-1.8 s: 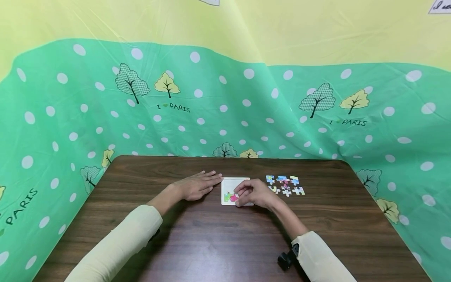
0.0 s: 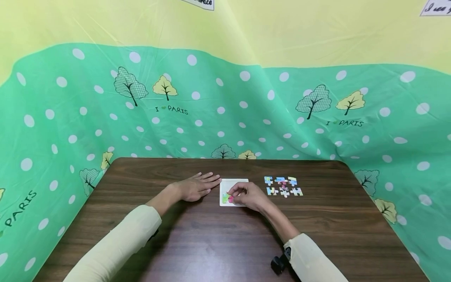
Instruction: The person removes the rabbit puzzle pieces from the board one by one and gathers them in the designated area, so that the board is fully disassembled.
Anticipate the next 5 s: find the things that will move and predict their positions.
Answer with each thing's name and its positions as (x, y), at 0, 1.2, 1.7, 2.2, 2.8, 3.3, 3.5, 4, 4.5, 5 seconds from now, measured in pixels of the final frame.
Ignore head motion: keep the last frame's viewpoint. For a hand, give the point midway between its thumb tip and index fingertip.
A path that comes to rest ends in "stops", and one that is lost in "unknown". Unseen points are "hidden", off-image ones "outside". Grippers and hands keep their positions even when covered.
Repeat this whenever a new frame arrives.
green corner puzzle piece: (226, 198) (235, 195) (249, 196) (264, 197) (273, 202) (274, 204) (273, 204) (273, 206) (273, 206) hidden
right hand: (238, 200) (245, 194) (261, 192) (274, 194) (284, 200) (285, 202) (285, 201) (279, 197) (266, 195) (254, 198)

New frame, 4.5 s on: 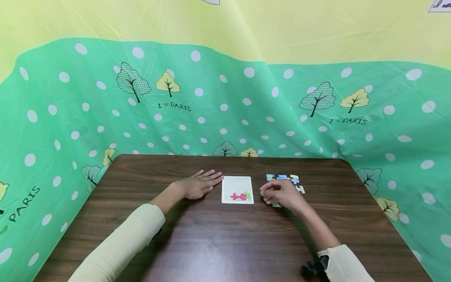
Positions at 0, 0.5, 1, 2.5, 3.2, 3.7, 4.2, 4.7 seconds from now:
right hand: (268, 193) (257, 196) (253, 197) (249, 200) stops

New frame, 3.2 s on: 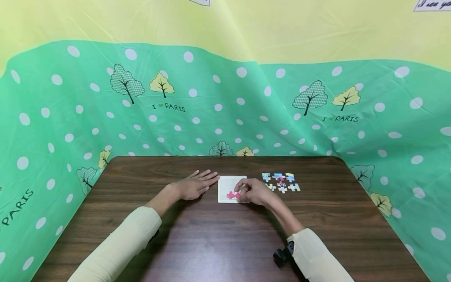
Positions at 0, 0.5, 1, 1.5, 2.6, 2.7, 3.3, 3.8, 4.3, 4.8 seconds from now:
pink edge puzzle piece: (233, 196) (232, 195) (233, 195) (233, 194) (237, 192) (239, 192) (249, 192) (261, 191) (269, 195) (277, 196)
right hand: (245, 199) (244, 198) (243, 197) (243, 198) (250, 193) (251, 193) (261, 193) (272, 192) (281, 195) (289, 194)

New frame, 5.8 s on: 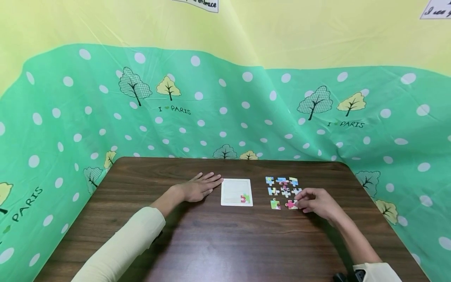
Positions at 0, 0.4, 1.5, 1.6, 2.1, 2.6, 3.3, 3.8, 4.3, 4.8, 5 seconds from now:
right hand: (304, 203) (303, 203) (295, 196) (290, 195) (268, 197) (254, 202) stops

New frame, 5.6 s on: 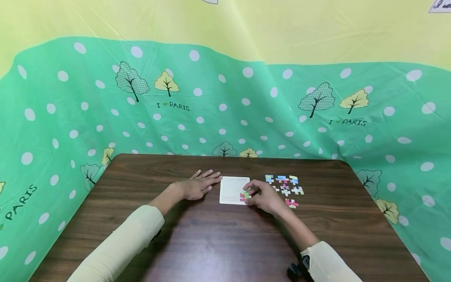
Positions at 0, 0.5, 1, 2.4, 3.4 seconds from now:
pink and green corner puzzle piece: (245, 196) (247, 196) (266, 195) (305, 204) (304, 204)
right hand: (252, 198) (255, 193) (275, 192) (315, 202) (314, 201)

